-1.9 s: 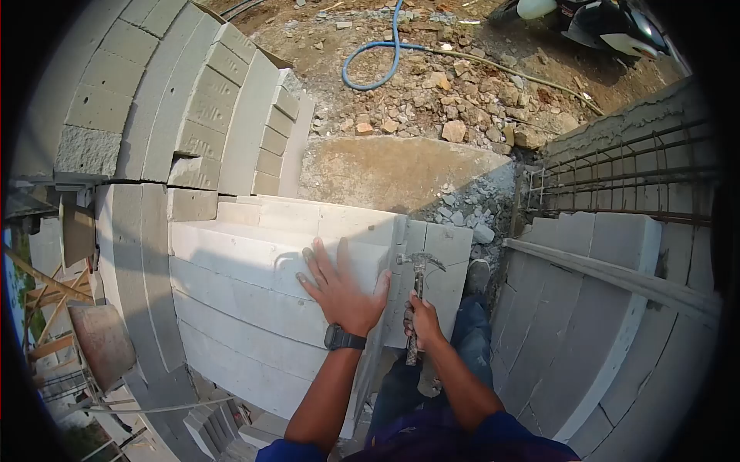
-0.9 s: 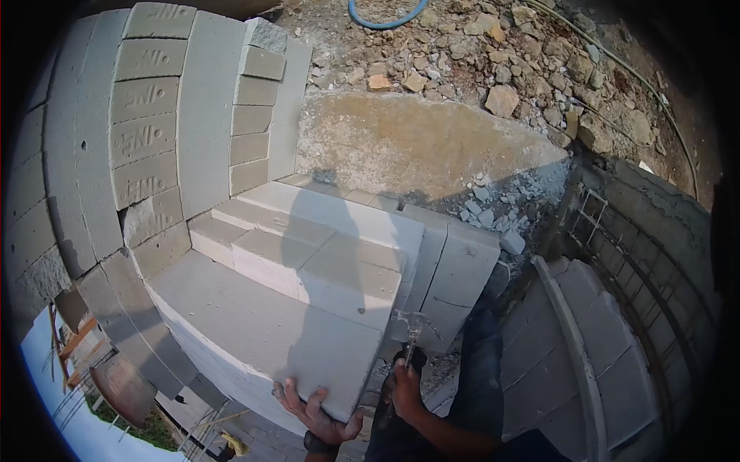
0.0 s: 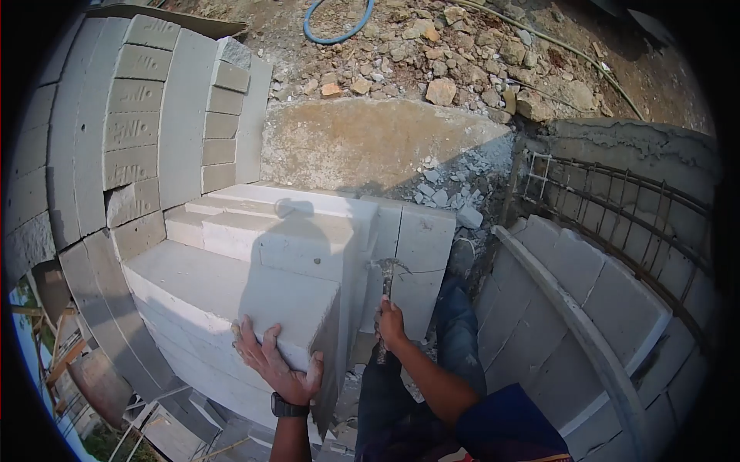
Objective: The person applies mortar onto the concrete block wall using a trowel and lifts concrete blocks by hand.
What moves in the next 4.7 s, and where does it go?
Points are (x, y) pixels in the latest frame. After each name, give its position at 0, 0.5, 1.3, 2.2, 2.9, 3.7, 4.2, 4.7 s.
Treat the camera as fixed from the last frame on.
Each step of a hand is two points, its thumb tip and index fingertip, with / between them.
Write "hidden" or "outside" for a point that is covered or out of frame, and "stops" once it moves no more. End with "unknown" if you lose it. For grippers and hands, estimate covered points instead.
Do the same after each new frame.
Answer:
claw hammer: (385, 296) (389, 379) (406, 430) (399, 452) (393, 454) (400, 436) (346, 449) (239, 441)
left hand: (321, 351)/(277, 327) (322, 389)/(288, 378) (349, 448)/(340, 437) (320, 442)/(313, 429) unknown
right hand: (385, 295)/(379, 309) (381, 377)/(379, 382) (401, 430)/(401, 424) (389, 452)/(397, 446) (385, 454)/(391, 448) (386, 436)/(396, 430) (345, 453)/(355, 449) (255, 440)/(247, 441)

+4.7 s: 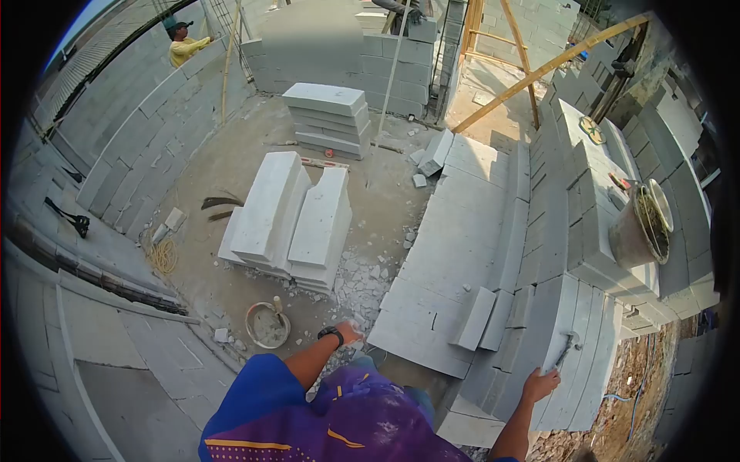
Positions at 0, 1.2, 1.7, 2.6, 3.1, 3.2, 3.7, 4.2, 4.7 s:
wooden-handled mortar trowel: (280, 315) (280, 315) (280, 315) (280, 315) (279, 316) (280, 321) (282, 326) (278, 328) (280, 333)
left hand: (363, 336)/(354, 326) (305, 392)/(296, 392) (88, 381)/(72, 384) (166, 355)/(153, 352) (263, 368)/(260, 372) (258, 371)/(254, 374) (239, 374)/(234, 375) (255, 433)/(250, 437) (290, 397)/(283, 402)
right hand: (540, 369)/(553, 369) (412, 347)/(416, 349) (319, 327)/(322, 328) (288, 299)/(294, 294) (275, 313)/(276, 308) (279, 317)/(281, 315) (284, 328)/(284, 322) (278, 322)/(278, 316) (279, 330)/(281, 327)

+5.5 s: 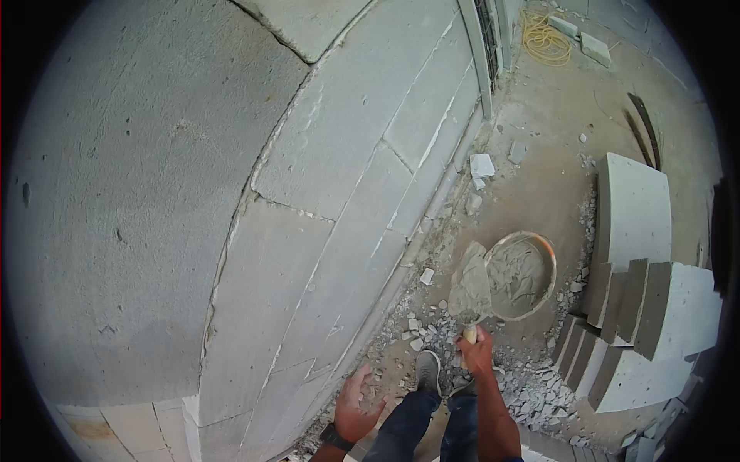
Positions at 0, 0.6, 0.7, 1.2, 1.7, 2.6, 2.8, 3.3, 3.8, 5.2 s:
wooden-handled mortar trowel: (472, 298) (321, 101) (299, 78) hidden (257, 17) hidden hidden (318, 128) (84, 47) (321, 157)
left hand: (380, 397)/(360, 366) (161, 389)/(153, 377) (153, 390)/(149, 377) (164, 401)/(145, 376) (174, 403)/(150, 376) (168, 385)/(160, 366) (172, 384)/(162, 368) (169, 384)/(157, 365) (158, 383)/(149, 359) (177, 381)/(173, 371)
right hand: (456, 337)/(460, 332) (302, 189)/(336, 175) (266, 176)/(301, 161) unknown

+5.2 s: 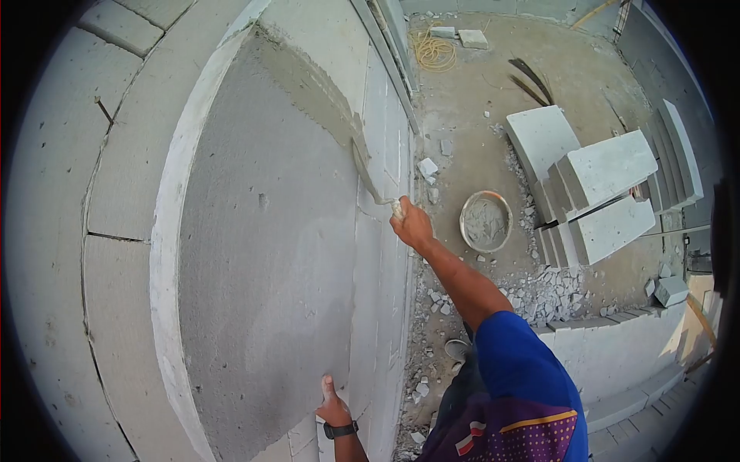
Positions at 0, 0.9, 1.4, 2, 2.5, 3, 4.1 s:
wooden-handled mortar trowel: (371, 185) (389, 173) (377, 158) (369, 227) (382, 170) (361, 167) (399, 172)
right hand: (395, 218)/(403, 209) (393, 207)/(397, 208) (394, 179)/(401, 178) (391, 251)/(396, 246) (382, 209)/(388, 209) (362, 220)/(369, 219) (392, 215)/(399, 216)

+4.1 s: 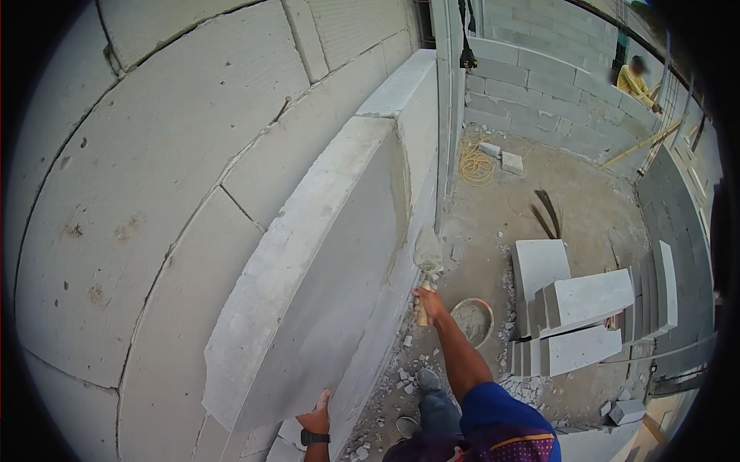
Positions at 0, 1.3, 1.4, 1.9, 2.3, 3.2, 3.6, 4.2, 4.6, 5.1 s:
wooden-handled mortar trowel: (429, 261) (409, 183) (410, 168) (403, 167) (406, 166) (398, 96) (432, 161) (402, 118) (474, 140) (415, 115)
right hand: (412, 290)/(417, 292) (393, 224)/(397, 227) (395, 210)/(400, 214) (410, 202)/(422, 198) (412, 200)/(424, 197) (419, 141)/(432, 130) (472, 195)/(476, 180) (409, 167)/(419, 166) (474, 186)/(482, 188) (452, 158)/(455, 153)

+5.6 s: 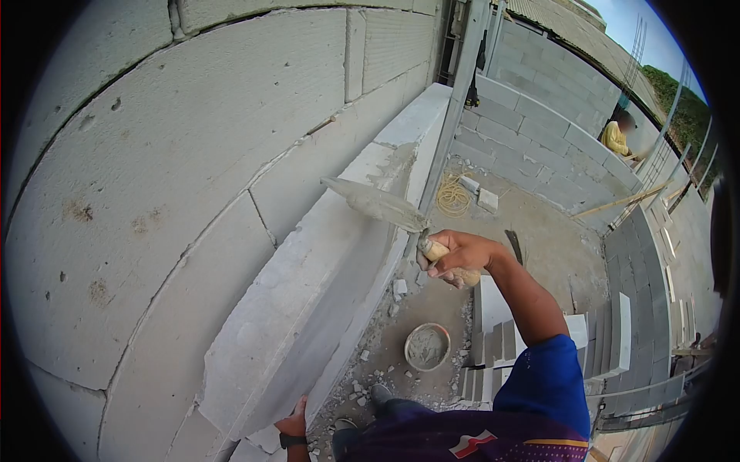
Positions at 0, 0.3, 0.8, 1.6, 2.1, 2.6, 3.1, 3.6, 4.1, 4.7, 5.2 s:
wooden-handled mortar trowel: (395, 214) (445, 149) (421, 147) (444, 129) (433, 139) (420, 180) (371, 386) (276, 430) (331, 437) (287, 423) (273, 428)
left hand: (305, 398)/(278, 393) (305, 400)/(277, 394) (306, 400)/(281, 395) (302, 402)/(290, 405) (303, 403)/(282, 398) (306, 397)/(275, 391) (279, 459)/(252, 449) outside/(239, 455) outside/(239, 454) outside/(243, 453) outside/(245, 452)
right hand: (431, 275)/(431, 271) (457, 204)/(459, 203) (450, 190)/(451, 188) (456, 172)/(458, 171) (460, 179)/(461, 177) (446, 235)/(449, 230) (376, 433)/(373, 424) (298, 456)/(300, 457) (349, 457)/(362, 457) (315, 447)/(319, 451) (305, 439)/(307, 431)

